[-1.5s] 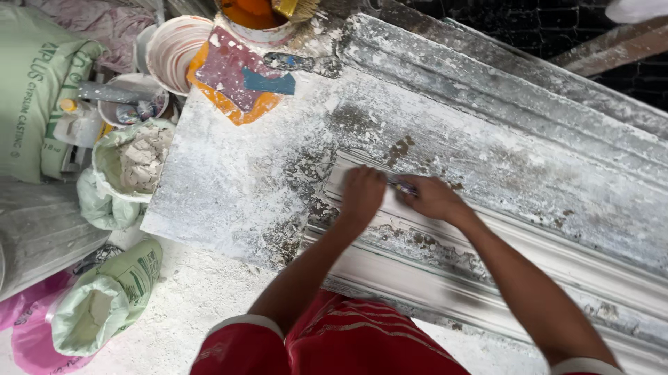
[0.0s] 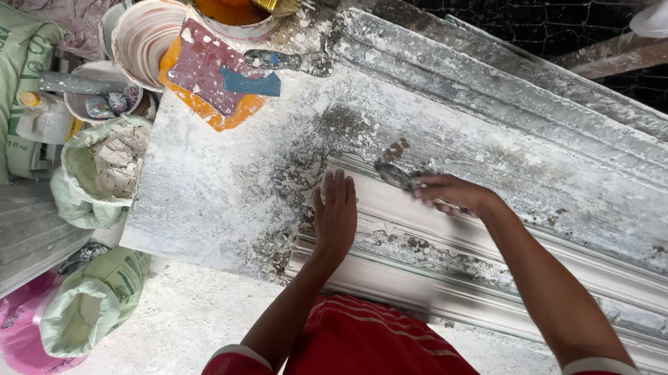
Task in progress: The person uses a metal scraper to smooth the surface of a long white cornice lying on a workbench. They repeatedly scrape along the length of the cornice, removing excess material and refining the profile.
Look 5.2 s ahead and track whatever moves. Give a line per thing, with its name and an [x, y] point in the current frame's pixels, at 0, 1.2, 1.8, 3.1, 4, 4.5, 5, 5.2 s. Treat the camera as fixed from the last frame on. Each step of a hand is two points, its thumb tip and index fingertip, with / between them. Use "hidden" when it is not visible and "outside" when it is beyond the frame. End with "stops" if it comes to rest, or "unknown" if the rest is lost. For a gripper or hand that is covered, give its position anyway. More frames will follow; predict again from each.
metal scraper: [403, 180] [352, 160] [390, 170] [329, 147] [391, 173] [363, 160] [345, 168] [378, 183]
left hand: [355, 197]/[349, 176] [352, 197]/[346, 175] [354, 195]/[348, 173] [334, 191]/[334, 176] [380, 177]/[381, 166] [351, 168]/[355, 151] [322, 170]/[341, 160] [351, 184]/[373, 177]
right hand: [414, 195]/[407, 185] [362, 181]/[360, 174] [398, 183]/[393, 180] [332, 185]/[332, 164] [452, 248]/[474, 233] [445, 245]/[472, 232] [437, 245]/[469, 232] [437, 246]/[470, 233]

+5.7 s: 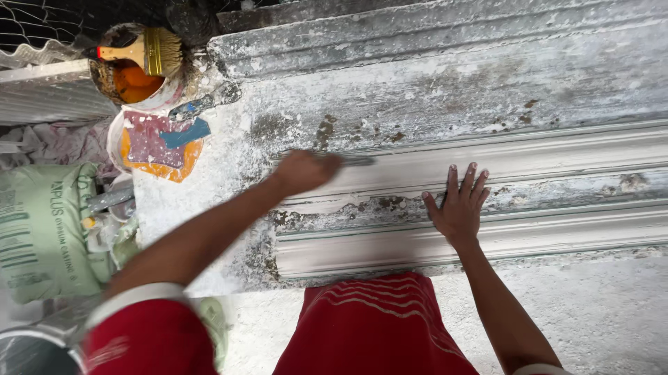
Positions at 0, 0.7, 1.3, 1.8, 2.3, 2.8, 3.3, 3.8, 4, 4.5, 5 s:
metal scraper: [347, 161] [415, 153] [419, 155] [442, 141] [411, 146] [397, 143] [402, 146] [449, 148] [424, 146] [424, 149] [474, 153]
left hand: [336, 178]/[324, 177] [400, 155]/[396, 155] [400, 161]/[408, 151] [431, 146]/[425, 142] [400, 156]/[397, 141] [396, 153]/[384, 145] [396, 163]/[391, 146] [435, 153]/[428, 143] [423, 155]/[417, 145] [422, 157]/[420, 145] [432, 162]/[457, 148]
right hand: [424, 195]/[452, 168] [426, 194]/[453, 167] [427, 193]/[452, 167] [425, 193]/[450, 167] [516, 200]/[535, 180] [546, 184]/[565, 162] [545, 183]/[566, 162] [554, 183]/[573, 163] stops

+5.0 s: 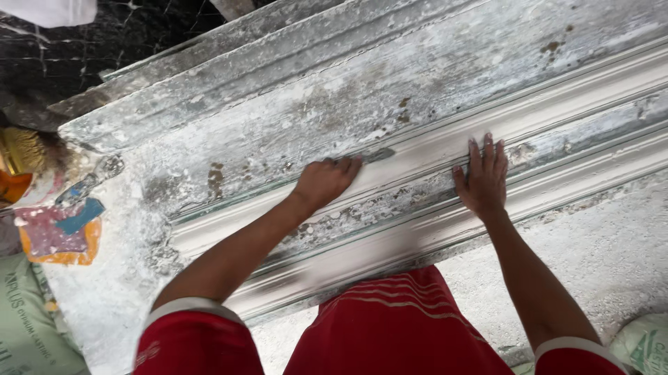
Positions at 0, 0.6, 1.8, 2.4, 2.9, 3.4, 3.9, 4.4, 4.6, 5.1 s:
metal scraper: [367, 158] [358, 158] [431, 118] [391, 130] [385, 144] [486, 111] [453, 109] [468, 99] [533, 77] [517, 87]
left hand: [331, 176]/[350, 158] [346, 168]/[346, 160] [416, 131]/[411, 138] [375, 147]/[373, 127] [356, 166]/[372, 143] [463, 127]/[483, 113] [438, 116]/[442, 105] [459, 109]/[455, 102] [523, 86]/[514, 81] [490, 112]/[498, 89]
right hand: [457, 166]/[474, 138] [455, 163]/[473, 134] [449, 161]/[471, 130] [554, 138]/[572, 112] [549, 124]/[558, 101] [555, 127]/[566, 102] [549, 125]/[567, 98] [552, 125]/[571, 96] [562, 124]/[575, 95] [556, 129]/[569, 103]

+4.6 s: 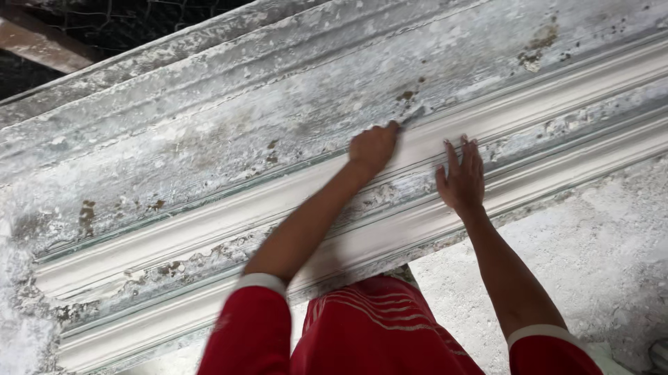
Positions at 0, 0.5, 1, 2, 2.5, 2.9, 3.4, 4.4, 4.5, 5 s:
metal scraper: [404, 122] [396, 130] [324, 172] [393, 142] [376, 134] [458, 106] [350, 144] [447, 107] [480, 95] [422, 138]
left hand: [395, 130]/[391, 125] [373, 152]/[380, 131] [295, 191]/[313, 173] [359, 159]/[378, 142] [375, 141]/[364, 133] [436, 127]/[437, 104] [340, 157]/[331, 143] [435, 120]/[435, 106] [466, 110]/[465, 96] [400, 151]/[416, 133]
right hand: [440, 164]/[448, 137] [436, 168]/[446, 144] [430, 172]/[442, 149] [419, 175]/[431, 151] [478, 161]/[477, 137] [529, 136]/[543, 113] [530, 136]/[549, 110] [532, 138]/[550, 113] [532, 136]/[551, 111] [529, 141]/[546, 118]

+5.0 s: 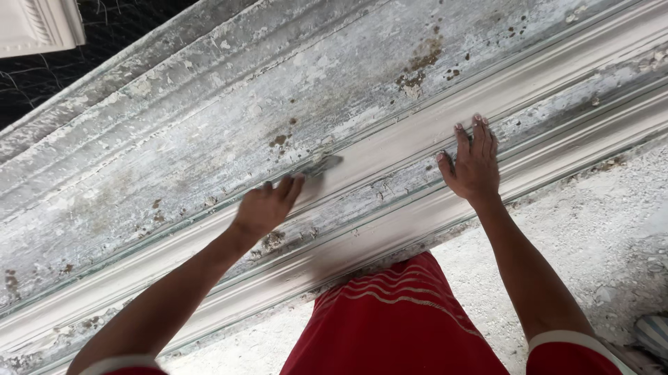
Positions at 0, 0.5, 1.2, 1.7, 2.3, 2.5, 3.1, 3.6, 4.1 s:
metal scraper: [314, 171] [354, 146] [515, 62] [390, 115] [288, 163] [304, 153] [399, 102] [501, 56] [512, 49]
left hand: [293, 188]/[305, 168] [327, 162]/[346, 146] [506, 75]/[504, 70] [394, 117]/[377, 131] [288, 176]/[279, 156] [299, 170]/[292, 154] [391, 113]/[382, 102] [482, 76]/[480, 61] [489, 69]/[492, 46]
right hand: [442, 154]/[460, 126] [441, 151]/[459, 121] [432, 164]/[443, 131] [544, 105]/[559, 76] [552, 97]/[566, 68] [551, 98]/[566, 67] [549, 94]/[568, 64] [549, 99]/[567, 68] [523, 116]/[538, 85]

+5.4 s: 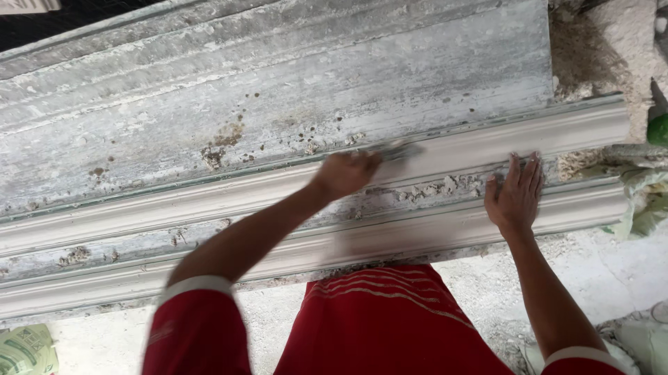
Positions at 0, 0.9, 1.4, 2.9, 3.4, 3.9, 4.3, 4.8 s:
metal scraper: [390, 153] [271, 166] [360, 149] [384, 133] [413, 130] [417, 142] [442, 146] [440, 125]
left hand: [370, 171]/[369, 158] [264, 176]/[270, 164] [349, 163]/[349, 148] [380, 142]/[374, 133] [404, 135]/[393, 127] [394, 151]/[407, 138] [421, 164]/[435, 149] [424, 134]/[424, 126]
right hand: [492, 176]/[515, 153] [487, 177]/[514, 155] [491, 178]/[514, 154] [501, 177]/[523, 151] [548, 165]/[573, 141] [552, 169]/[576, 145] [551, 171]/[577, 148] [551, 166]/[577, 142]

